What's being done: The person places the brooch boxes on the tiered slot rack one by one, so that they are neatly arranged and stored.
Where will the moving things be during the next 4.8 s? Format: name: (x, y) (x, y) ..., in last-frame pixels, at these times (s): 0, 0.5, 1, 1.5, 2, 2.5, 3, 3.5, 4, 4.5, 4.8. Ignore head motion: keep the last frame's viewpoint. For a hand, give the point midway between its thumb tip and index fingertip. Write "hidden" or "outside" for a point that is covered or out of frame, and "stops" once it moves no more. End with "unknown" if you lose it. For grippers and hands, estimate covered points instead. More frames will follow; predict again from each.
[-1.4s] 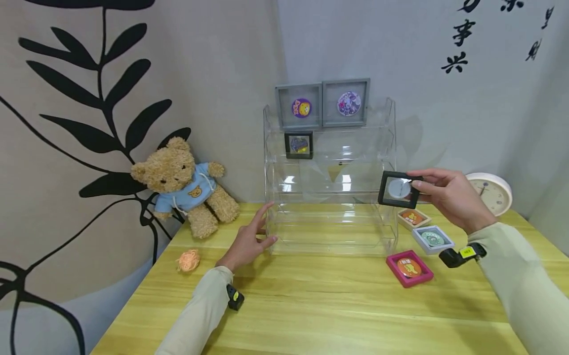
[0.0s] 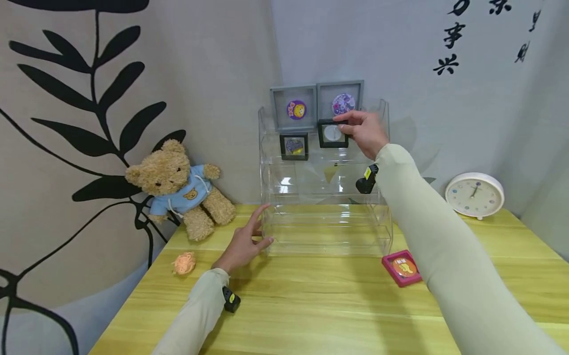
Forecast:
black brooch box with pale blue badge: (333, 134) (327, 143) (326, 145) stops
white brooch box with green badge: (427, 239) (427, 239) (427, 239) (427, 239) (427, 239) (427, 239) (427, 239) (427, 239) (426, 244) (425, 238) (420, 229)
right hand: (330, 125) (324, 136) (327, 140) (332, 139) (362, 163) (394, 202) (406, 229) (420, 240) (424, 246) (420, 238) (416, 226)

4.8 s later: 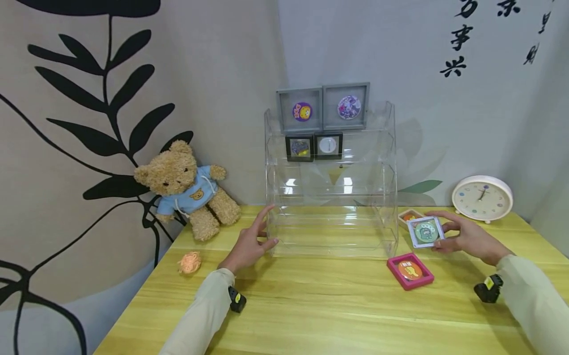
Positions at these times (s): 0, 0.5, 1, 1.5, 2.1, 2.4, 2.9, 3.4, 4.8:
white brooch box with green badge: (426, 232) (426, 210) (416, 197) (393, 187) (368, 144) (362, 133) (357, 141) stops
right hand: (422, 228) (426, 205) (418, 189) (395, 178) (371, 141) (362, 129) (357, 133) (360, 136) (402, 225)

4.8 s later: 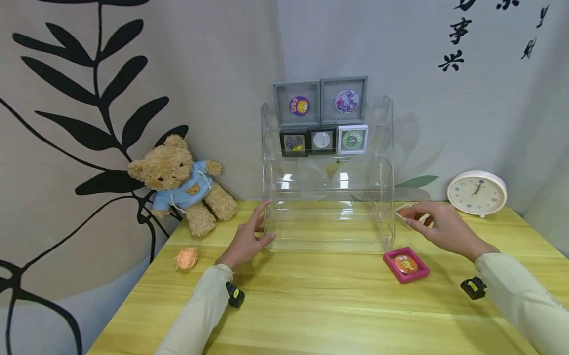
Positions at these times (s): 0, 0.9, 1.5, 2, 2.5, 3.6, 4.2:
pink brooch box with orange badge: (406, 264) (408, 265) (413, 259) (385, 235) (347, 180) (315, 175) (303, 174)
right hand: (399, 221) (397, 253) (404, 242) (384, 220) (350, 173) (315, 165) (310, 169)

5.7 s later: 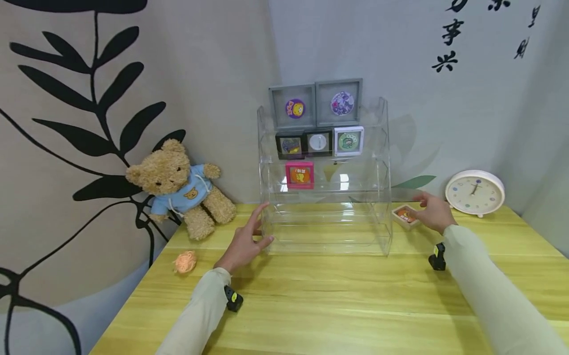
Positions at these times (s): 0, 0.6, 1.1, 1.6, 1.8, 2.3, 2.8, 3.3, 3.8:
cream brooch box with orange badge: (407, 216) (407, 217) (401, 222) (402, 225) (405, 224) (411, 207) (411, 196) (374, 180) hidden
right hand: (404, 207) (406, 213) (397, 218) (399, 218) (403, 214) (410, 199) (411, 183) (374, 168) unknown

